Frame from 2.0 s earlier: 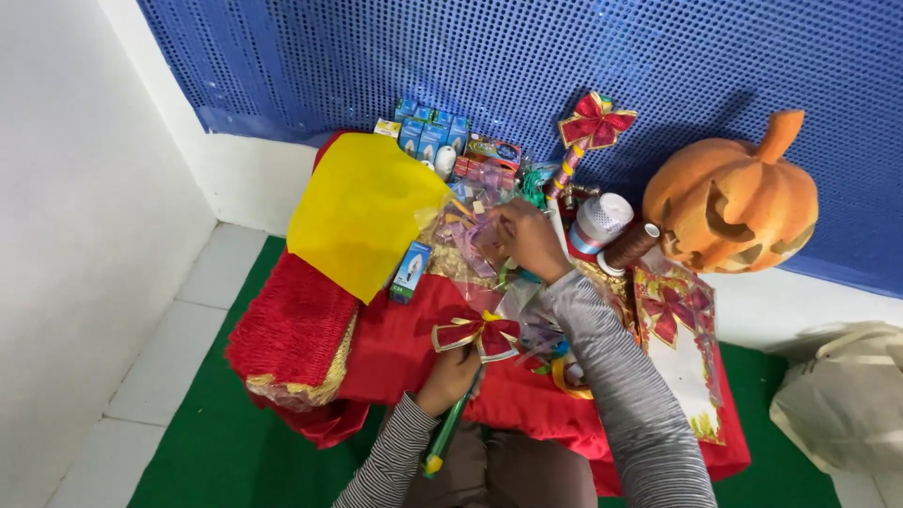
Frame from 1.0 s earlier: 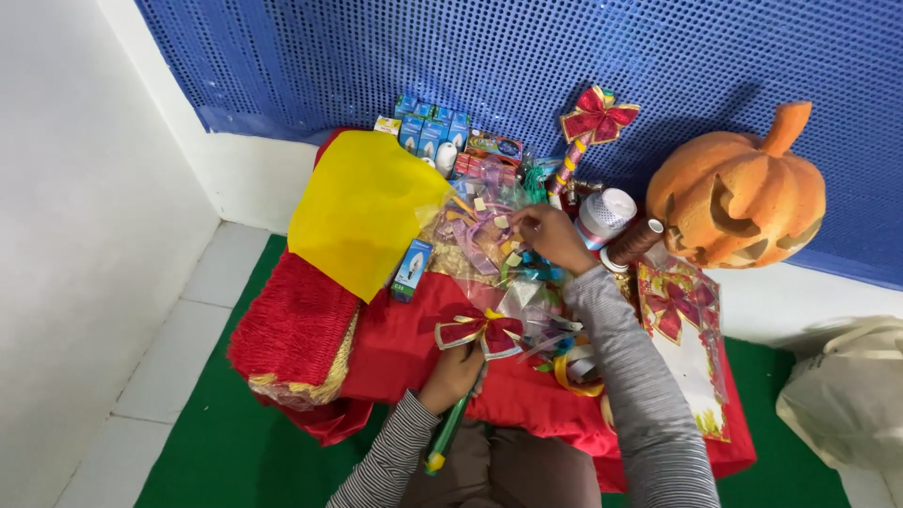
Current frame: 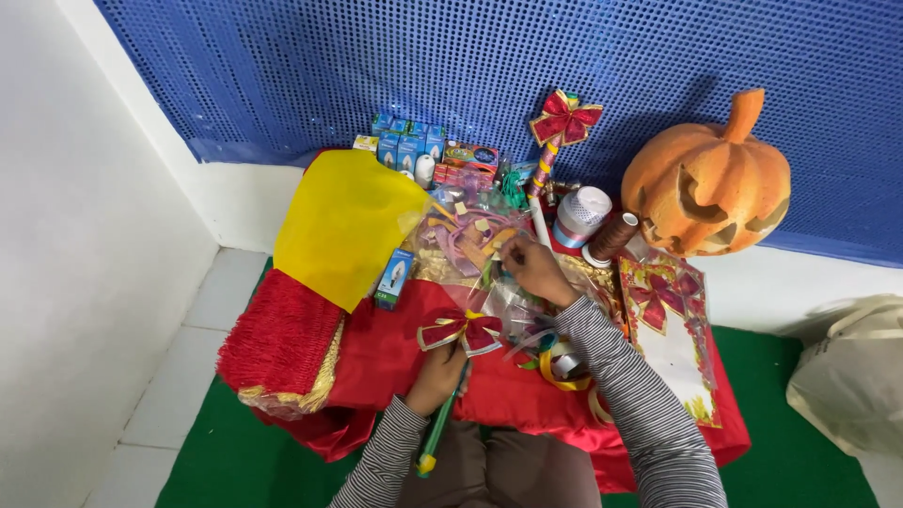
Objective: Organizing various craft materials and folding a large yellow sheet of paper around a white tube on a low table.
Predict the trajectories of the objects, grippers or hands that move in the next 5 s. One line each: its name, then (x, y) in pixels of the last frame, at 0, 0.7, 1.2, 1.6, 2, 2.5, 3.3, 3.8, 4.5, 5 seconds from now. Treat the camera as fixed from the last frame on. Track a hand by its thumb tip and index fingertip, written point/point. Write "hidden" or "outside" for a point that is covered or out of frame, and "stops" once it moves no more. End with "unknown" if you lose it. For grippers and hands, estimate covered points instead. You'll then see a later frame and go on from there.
small pale ribbon strip: (497, 257) (542, 270) (475, 342) (472, 338) (472, 339) (473, 342) hidden hidden hidden hidden
left hand: (464, 336)/(473, 362) (449, 334)/(472, 345) (441, 335)/(461, 332) (440, 335)/(461, 328) (441, 334)/(462, 328) (451, 334)/(468, 329) (457, 333)/(463, 340) (456, 336)/(463, 343) (464, 345)/(470, 355) (465, 343)/(471, 351)
right hand: (504, 261)/(501, 258) (534, 276)/(533, 269) (492, 341)/(495, 341) (489, 341)/(486, 339) (486, 337)/(486, 325) (491, 337)/(493, 336) (465, 342)/(468, 336) (457, 333)/(459, 319) (461, 333)/(465, 323) (459, 330)/(465, 325)

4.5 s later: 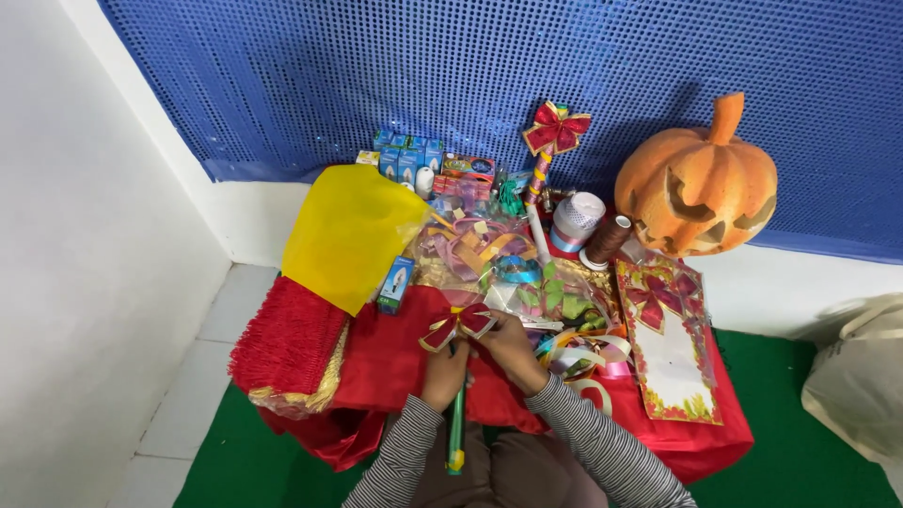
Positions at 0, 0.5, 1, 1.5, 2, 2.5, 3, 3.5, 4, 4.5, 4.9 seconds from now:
left hand: (464, 342)/(471, 352) (465, 339)/(471, 348) (462, 341)/(470, 347) (462, 341)/(469, 344) (464, 341)/(475, 356) (455, 332)/(466, 352) (450, 324)/(472, 360) (449, 327)/(468, 356) stops

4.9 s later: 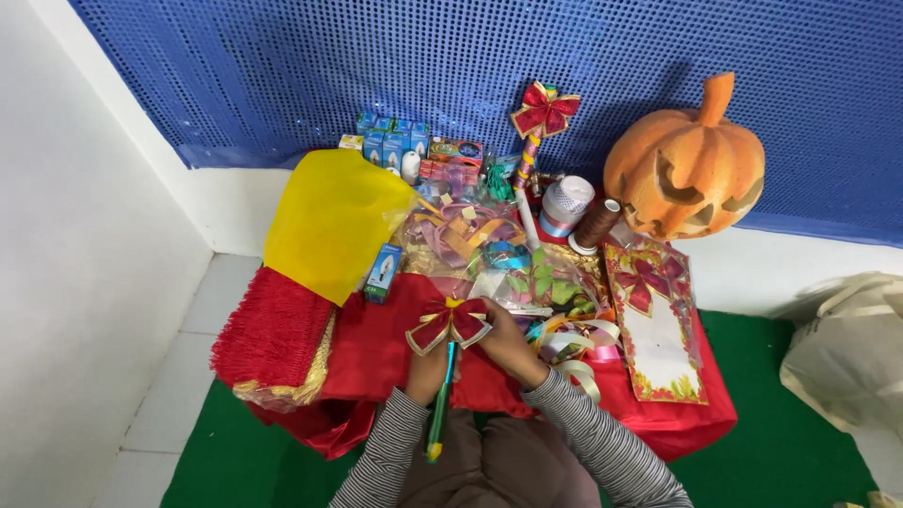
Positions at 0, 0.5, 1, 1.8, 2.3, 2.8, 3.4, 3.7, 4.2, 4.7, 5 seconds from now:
left hand: (443, 323)/(459, 355) (438, 318)/(460, 347) (432, 314)/(456, 349) (418, 321)/(450, 355) (455, 340)/(458, 352) (449, 337)/(461, 349) (441, 339)/(456, 322) (446, 341)/(456, 327) (441, 341)/(454, 331) stops
right hand: (457, 321)/(462, 312) (459, 310)/(455, 306) (446, 328)/(444, 307) (486, 304)/(475, 321) (470, 329)/(475, 326) (467, 334)/(477, 332) (469, 317)/(472, 306) (463, 319)/(470, 311) (459, 321)/(466, 312) (469, 312)/(474, 296) (549, 258)/(544, 250)

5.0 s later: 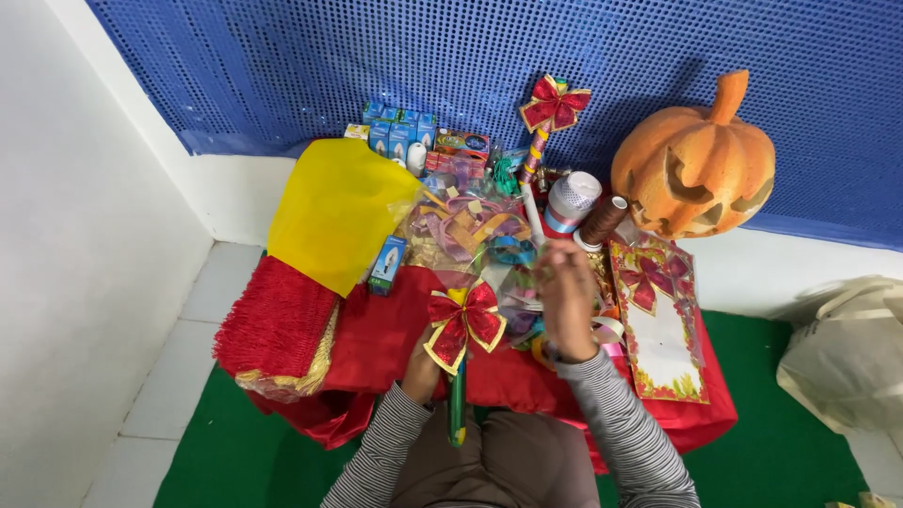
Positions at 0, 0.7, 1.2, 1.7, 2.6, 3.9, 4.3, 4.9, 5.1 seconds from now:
green stick with red bow: (459, 347) (454, 342) (572, 373) (558, 310) (502, 253) (503, 243) (511, 224) stops
bunch of multicolored ribbon loops: (562, 343) (562, 343) (562, 343) (562, 343) (567, 266) stops
left hand: (445, 334)/(452, 323) (440, 343)/(445, 313) (593, 380)/(590, 370) (584, 323)/(583, 298) (510, 251)/(507, 227) (525, 268)/(521, 242) (501, 223)/(487, 192) (484, 207)/(477, 185) (488, 208)/(477, 182)
right hand: (559, 252)/(553, 245) (856, 275)/(861, 270) (846, 309)/(852, 311) (895, 398)/outside (583, 248)/(595, 219) (498, 288)/(503, 278) (505, 272)/(513, 272) (501, 278)/(500, 269) (503, 274)/(500, 258)

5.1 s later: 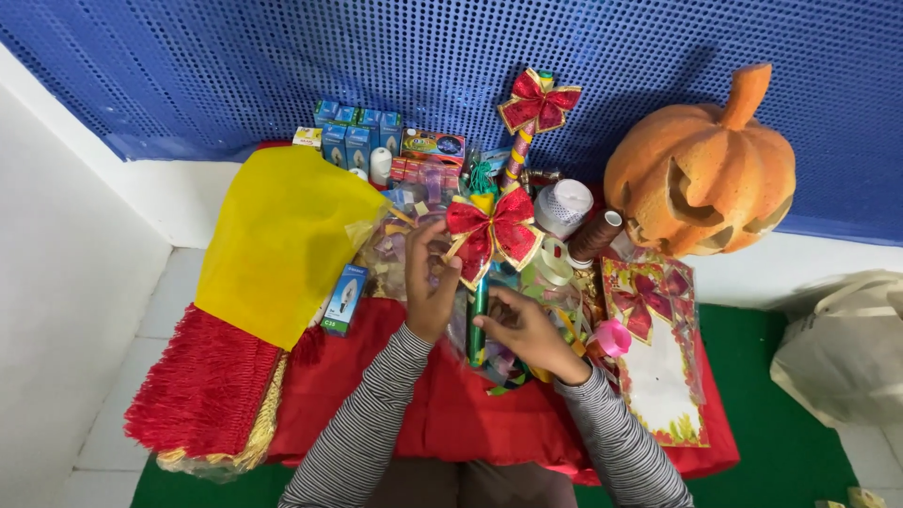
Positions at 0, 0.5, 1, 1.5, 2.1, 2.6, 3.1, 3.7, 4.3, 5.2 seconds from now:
green stick with red bow: (484, 264) (473, 271) (515, 259) (637, 160) (573, 134) (560, 127) (566, 127) (567, 132) (580, 131) (575, 136)
left hand: (457, 251)/(442, 216) (474, 257)/(416, 211) (446, 249)/(408, 212) (469, 253)/(446, 220) (464, 254)/(446, 221) stops
right hand: (479, 322)/(475, 302) (467, 328)/(469, 301) (490, 308)/(503, 283) (580, 222)/(598, 192) (541, 170)/(559, 161) (533, 165)/(554, 159) (540, 157)/(555, 160) (534, 157)/(547, 159) (547, 161)/(566, 159) (545, 171)/(561, 165)

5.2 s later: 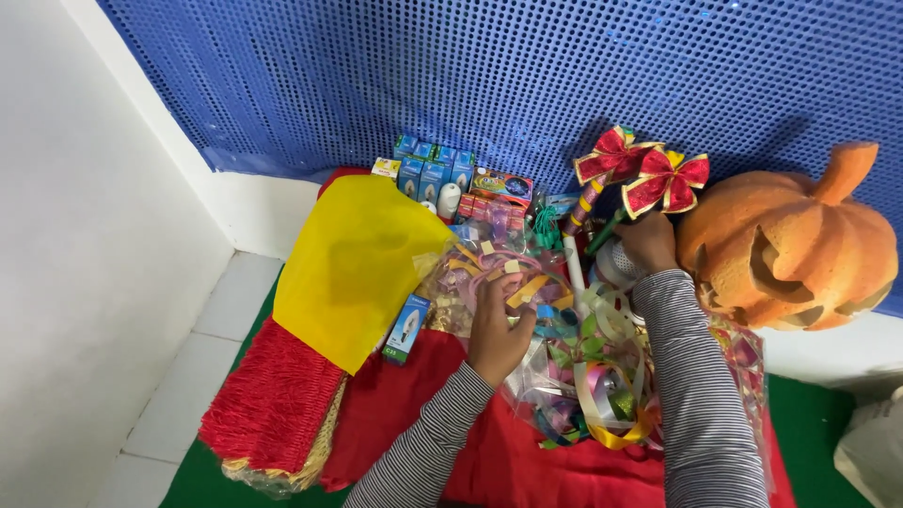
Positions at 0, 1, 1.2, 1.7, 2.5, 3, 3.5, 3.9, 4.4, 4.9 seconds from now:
bunch of multicolored ribbon loops: (608, 397) (608, 397) (608, 397) (608, 397) (608, 397) (598, 396) (635, 405) (662, 416) (687, 435) (687, 441)
left hand: (530, 307)/(517, 274) (529, 309)/(515, 277) (530, 307)/(514, 276) (519, 295)/(499, 263) (561, 353)/(571, 324) (559, 356)/(569, 324) (559, 352)/(566, 318) (559, 351)/(561, 316) (558, 350)/(564, 320) (565, 357)/(566, 323)
right hand: (610, 226)/(626, 221) (607, 233)/(623, 236) (604, 238)/(622, 235) (616, 321)/(619, 284) (608, 472)/(647, 414) (558, 440)/(591, 363) (618, 409)/(642, 392) (650, 450)/(665, 420) (674, 445)/(687, 446) (680, 451)/(692, 444)

